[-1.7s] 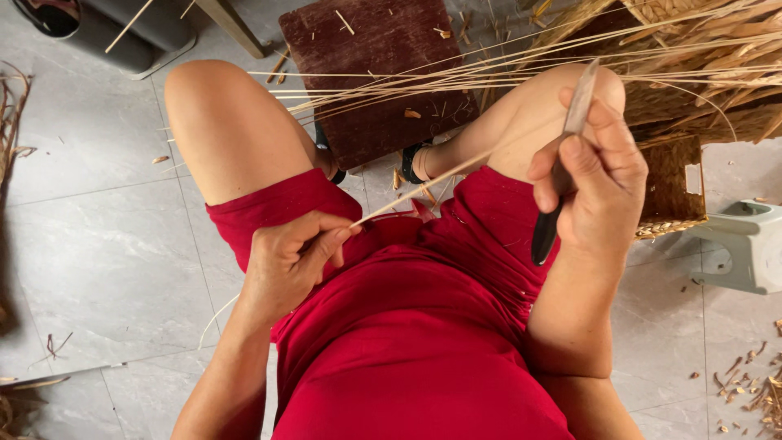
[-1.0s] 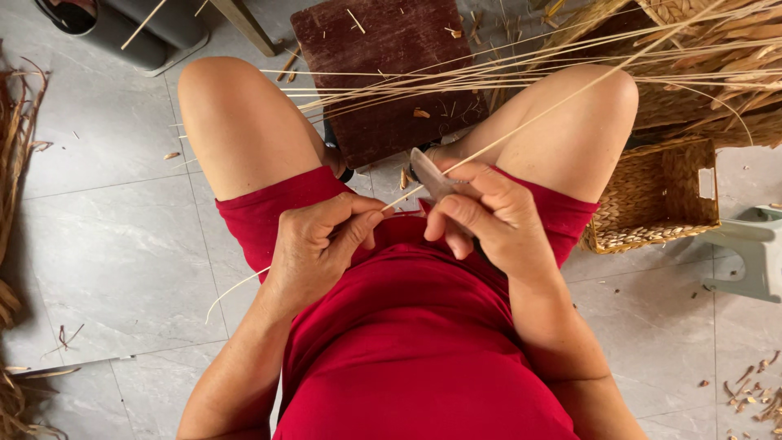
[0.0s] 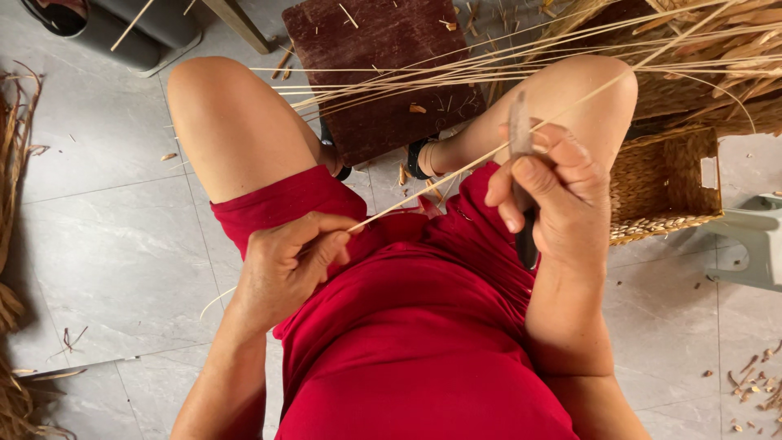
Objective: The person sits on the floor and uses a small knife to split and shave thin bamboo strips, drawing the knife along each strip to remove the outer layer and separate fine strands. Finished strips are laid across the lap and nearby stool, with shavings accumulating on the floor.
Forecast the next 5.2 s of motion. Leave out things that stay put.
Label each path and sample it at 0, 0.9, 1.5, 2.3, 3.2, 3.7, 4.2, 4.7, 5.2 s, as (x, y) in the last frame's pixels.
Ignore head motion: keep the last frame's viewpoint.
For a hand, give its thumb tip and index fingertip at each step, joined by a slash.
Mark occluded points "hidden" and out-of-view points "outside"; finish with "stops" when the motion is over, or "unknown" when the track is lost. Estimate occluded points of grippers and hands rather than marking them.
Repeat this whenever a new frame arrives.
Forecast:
small knife with black handle: (522, 177) (457, 208) (481, 196) (515, 176) (482, 188) (481, 195) (489, 171) (504, 153) (493, 78)
thin bamboo strip: (477, 160) (461, 156) (458, 164) (453, 144) (452, 162) (433, 138) (448, 144) (460, 84) (430, 50)
left hand: (344, 234)/(353, 224) (394, 211)/(405, 207) (382, 220)/(392, 214) (352, 220)/(359, 218) (373, 218)/(382, 217) (358, 208)/(367, 207) (365, 216)/(372, 212) (395, 123)/(405, 112) (403, 66)/(407, 59)
right hand: (523, 158)/(509, 140) (451, 198)/(439, 162) (483, 178)/(470, 144) (519, 155)/(524, 96) (476, 174)/(466, 145) (473, 177)/(510, 93) (494, 150)/(516, 106) (504, 142)/(526, 65) (490, 45)/(484, 5)

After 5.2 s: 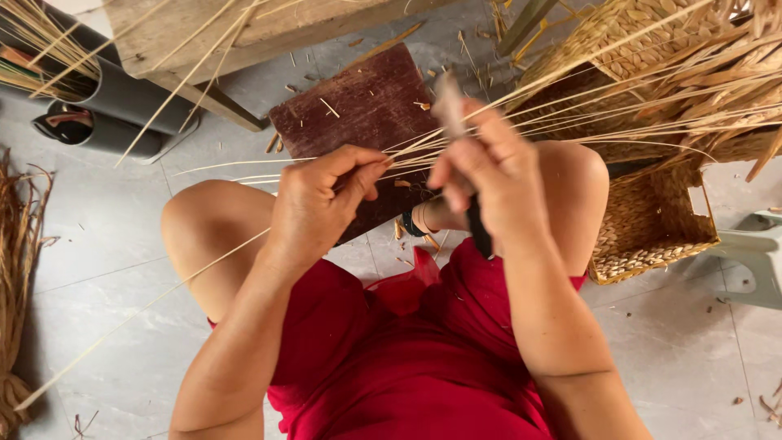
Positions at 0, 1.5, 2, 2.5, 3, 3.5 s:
small knife with black handle: (466, 169) (552, 151) (457, 181) (506, 170) (438, 191) (454, 185)
thin bamboo strip: (403, 149) (404, 163) (405, 166) (407, 166) (402, 167) (409, 166)
left hand: (380, 166)/(383, 157) (384, 173)/(388, 163) (390, 176)/(392, 164) (392, 177)/(394, 161) (385, 176)/(384, 163) (394, 175)/(394, 161)
right hand: (458, 143)/(449, 105) (526, 126)/(522, 92) (459, 160)/(456, 139) (507, 147)/(511, 106) (438, 174)/(432, 148) (449, 165)/(443, 132)

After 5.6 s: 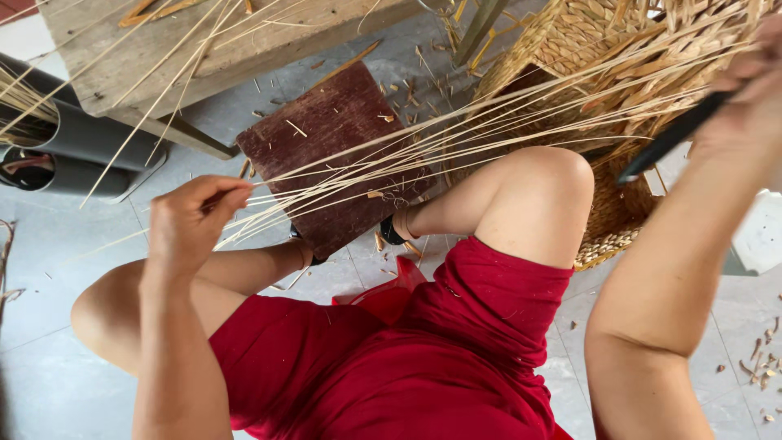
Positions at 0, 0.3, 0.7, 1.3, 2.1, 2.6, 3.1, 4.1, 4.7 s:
small knife with black handle: (699, 115) (524, 132) (485, 113) (464, 135) (452, 146) (449, 146) (443, 143) (449, 267) (538, 203)
thin bamboo strip: (428, 123) (410, 150) hidden hidden hidden hidden hidden hidden hidden
thin bamboo strip: hidden hidden hidden (152, 26) (156, 17) (126, 14) outside (480, 220) (491, 182)
left hand: (244, 193)/(244, 184) (292, 183)/(290, 177) (320, 173)/(318, 176) (187, 29)/(193, 31) (180, 17)/(178, 15) outside outside (363, 300)/(373, 287) (321, 310)/(331, 303)
right hand: outside (543, 81)/(530, 64) (485, 73)/(471, 61) (456, 93)/(442, 87) (442, 106)/(427, 101) (438, 105)/(423, 100) (430, 101)/(415, 96) (439, 273)/(420, 243) (546, 152)/(535, 118)

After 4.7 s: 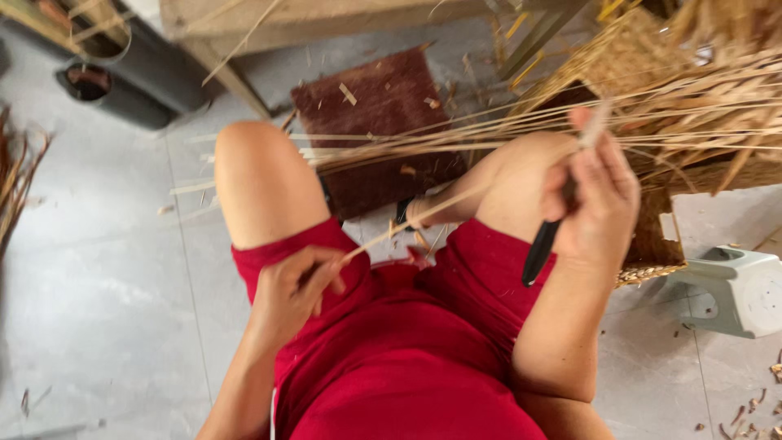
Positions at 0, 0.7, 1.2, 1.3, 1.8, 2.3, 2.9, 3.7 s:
small knife with black handle: (565, 196) (420, 233) (472, 215) (429, 235) (499, 210) (511, 197) (513, 196) (405, 242)
thin bamboo strip: (525, 165) (514, 137) (534, 129) (543, 132) (536, 132) (544, 132) (543, 134) (489, 134)
left hand: (334, 263)/(343, 260) (375, 220)/(371, 218) (368, 229)/(366, 229) (375, 226)/(371, 226) (355, 235)/(353, 235) (352, 241)/(350, 241) (355, 237)/(351, 236) (357, 225)/(361, 237)
right hand: (583, 146)/(577, 116) (408, 220)/(396, 195) (471, 190)/(461, 155) (425, 219)/(415, 188) (498, 175)/(488, 143) (517, 160)/(504, 140) (519, 162)/(507, 140) (393, 226)/(379, 203)

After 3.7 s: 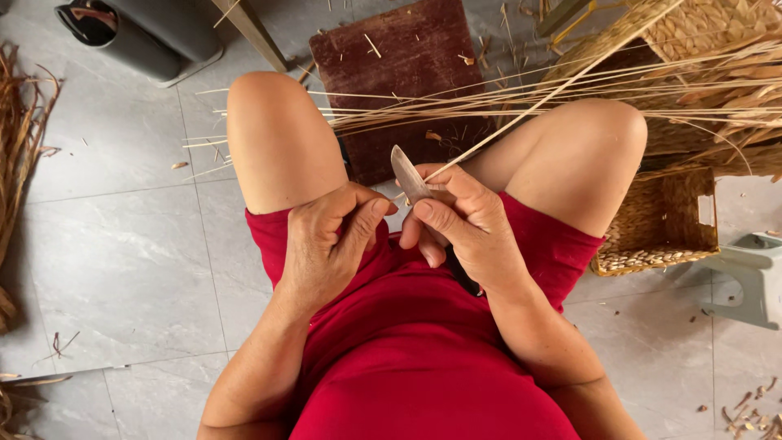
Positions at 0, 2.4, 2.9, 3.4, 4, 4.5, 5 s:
small knife with black handle: (431, 220) (500, 197) (501, 198) (494, 202) (449, 224) (536, 193) (437, 239)
thin bamboo strip: (538, 105) (536, 123) (541, 121) (532, 128) (505, 110) (516, 121) (579, 123)
right hand: (420, 202)/(406, 176) (501, 165)/(489, 147) (503, 168)/(490, 148) (496, 172)/(481, 154) (442, 200)/(425, 183) (543, 161)/(532, 120) (427, 223)/(414, 190)

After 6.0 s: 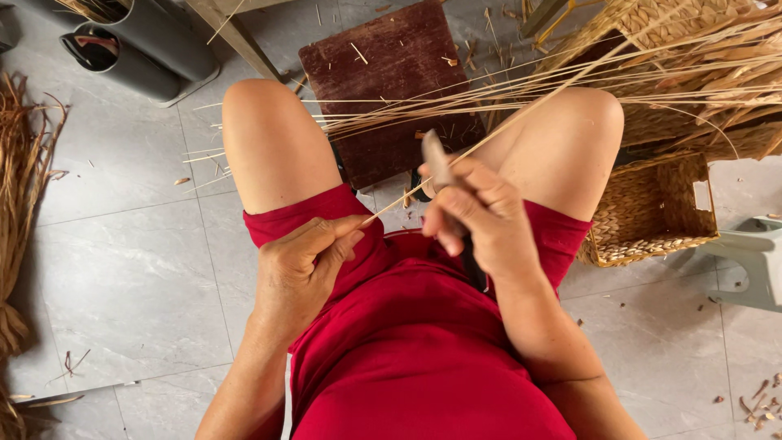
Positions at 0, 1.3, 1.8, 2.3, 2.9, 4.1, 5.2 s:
small knife with black handle: (455, 210) (451, 217) (483, 195) (456, 209) (442, 225) (423, 248) (445, 196)
thin bamboo strip: (525, 111) (507, 122) (513, 125) (507, 122) (499, 122) (523, 126) (528, 72)
left hand: (358, 232)/(363, 216) (364, 237)/(376, 231) (360, 239)/(372, 232) (359, 237)/(371, 232) (376, 233)/(391, 229) (373, 245)/(385, 252) (357, 207)/(368, 225)
right hand: (449, 188)/(431, 171) (440, 204)/(427, 179) (481, 168)/(462, 153) (445, 196)/(427, 180) (431, 214)/(413, 181) (420, 233)/(398, 206) (439, 175)/(419, 152)

